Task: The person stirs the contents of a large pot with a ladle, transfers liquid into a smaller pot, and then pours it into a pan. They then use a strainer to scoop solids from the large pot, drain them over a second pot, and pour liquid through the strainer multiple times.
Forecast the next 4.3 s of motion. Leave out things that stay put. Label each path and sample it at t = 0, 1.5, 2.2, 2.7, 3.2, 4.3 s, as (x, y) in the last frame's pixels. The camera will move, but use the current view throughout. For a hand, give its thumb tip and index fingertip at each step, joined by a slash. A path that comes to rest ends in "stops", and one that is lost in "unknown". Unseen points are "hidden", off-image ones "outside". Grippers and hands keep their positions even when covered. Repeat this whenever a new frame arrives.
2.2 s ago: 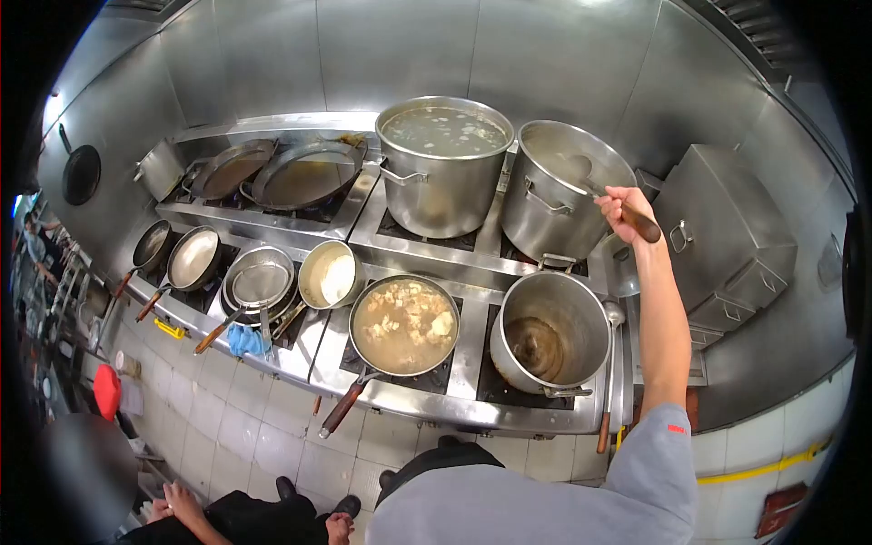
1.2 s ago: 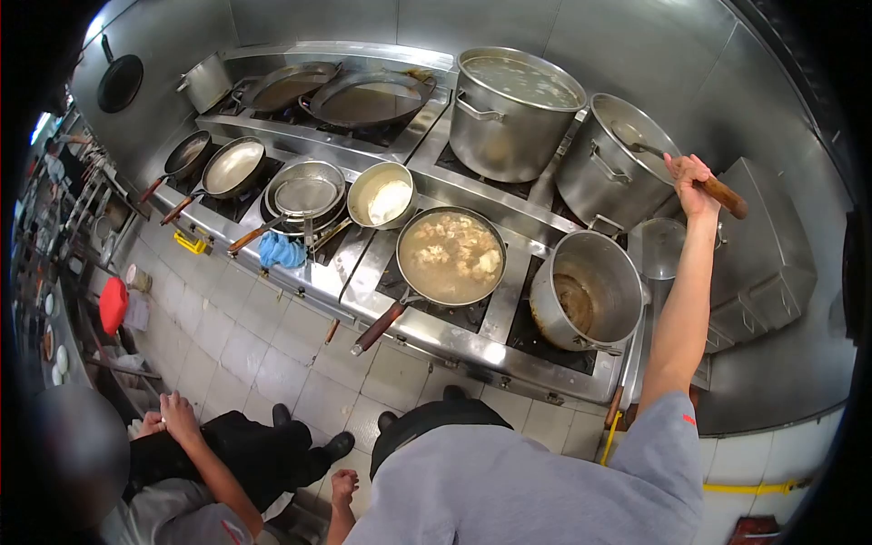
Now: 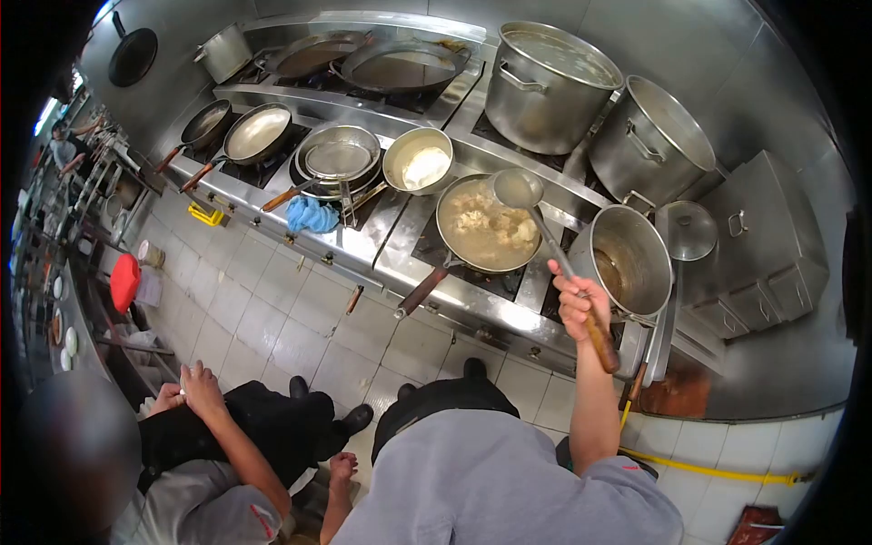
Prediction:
long steel ladle with wooden handle: (556, 253) (546, 285) stops
left hand: (352, 453)/(354, 451) (356, 425)/(357, 429) (352, 219)/(340, 206) (372, 226)/(364, 216) (409, 214)/(392, 222) (393, 311)/(389, 298)
right hand: (579, 274)/(556, 262) (531, 315)/(544, 300) (540, 384)/(550, 371) (427, 448)/(437, 448) (416, 461)/(425, 459) (377, 511)/(379, 508)

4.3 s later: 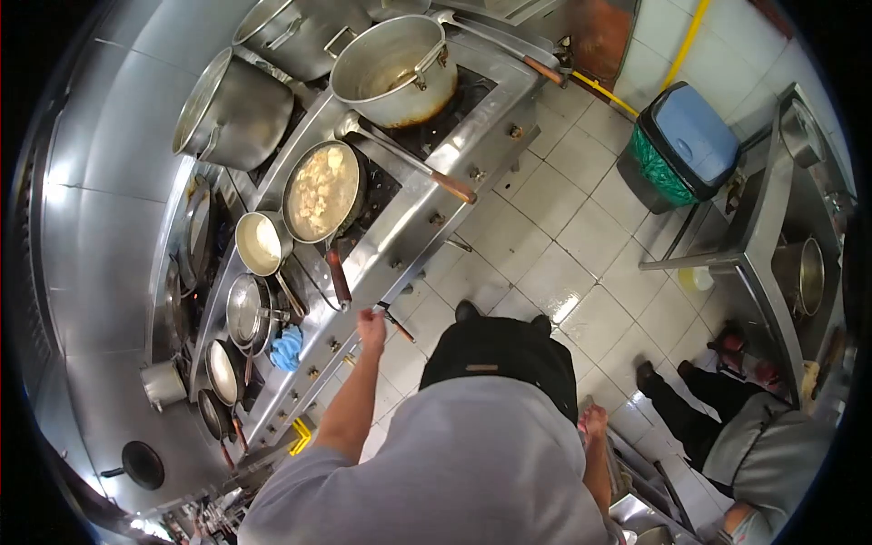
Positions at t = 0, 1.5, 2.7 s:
left hand: (380, 306)/(369, 305) (404, 258)/(405, 264) (378, 385)/(380, 389)
right hand: (592, 403)/(591, 398) (573, 459)/(578, 454) (412, 190)/(415, 181)

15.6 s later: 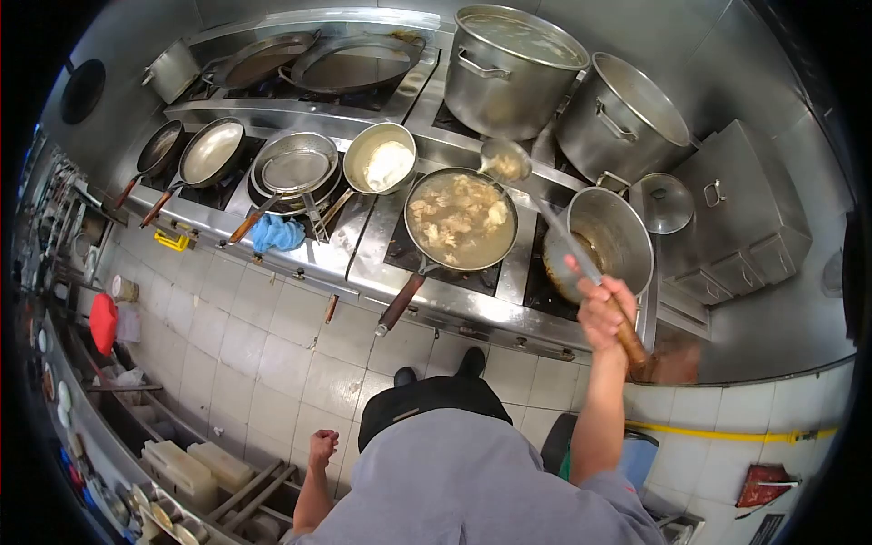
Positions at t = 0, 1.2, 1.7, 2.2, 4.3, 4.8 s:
long steel ladle with wooden handle: (565, 243) (523, 267) (519, 277) stops
left hand: (334, 431)/(334, 430) (346, 412)/(342, 413) (325, 253)/(317, 241) (352, 237)/(337, 237) (376, 351)/(374, 366) (385, 423)/(385, 427)
right hand: (611, 275)/(573, 259) (517, 312)/(531, 290) (524, 361)/(539, 346) (400, 508)/(400, 510) (400, 544)/(401, 543) (364, 520)/(367, 522)

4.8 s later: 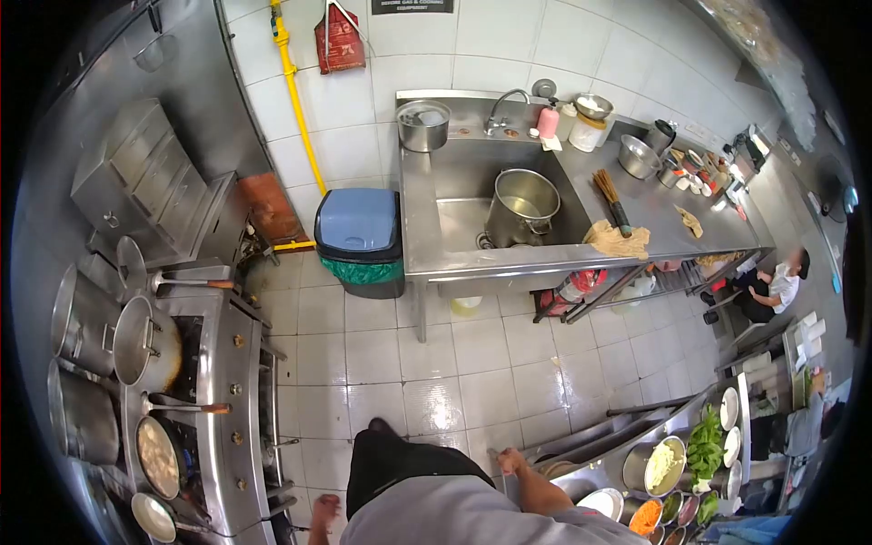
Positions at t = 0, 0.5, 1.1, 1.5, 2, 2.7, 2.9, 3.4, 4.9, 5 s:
small saucepan with white contents: (154, 518) (154, 518) (154, 518) (154, 518) (154, 518) (154, 518) (154, 518) (156, 514) (163, 352) (164, 325)
round mesh strainer with metal handle: outside outside outside outside outside outside outside outside outside (133, 544)
left hand: (332, 496)/(335, 495) (324, 443)/(326, 446) (330, 474)/(334, 472) (416, 461)/(416, 460) (451, 410)/(453, 407) (437, 515)/(441, 509) (445, 504)/(445, 499) (408, 540)/(409, 537) (160, 544)/(158, 542) (144, 536)/(147, 535)
right hand: (496, 461)/(498, 458) (467, 398)/(466, 398) (346, 321)/(345, 322) (236, 316)/(229, 315) (154, 352)/(137, 346) (193, 432)/(192, 430) (162, 478)/(162, 478) (201, 528)/(201, 527) (258, 385)/(259, 383) (260, 364)/(261, 360)

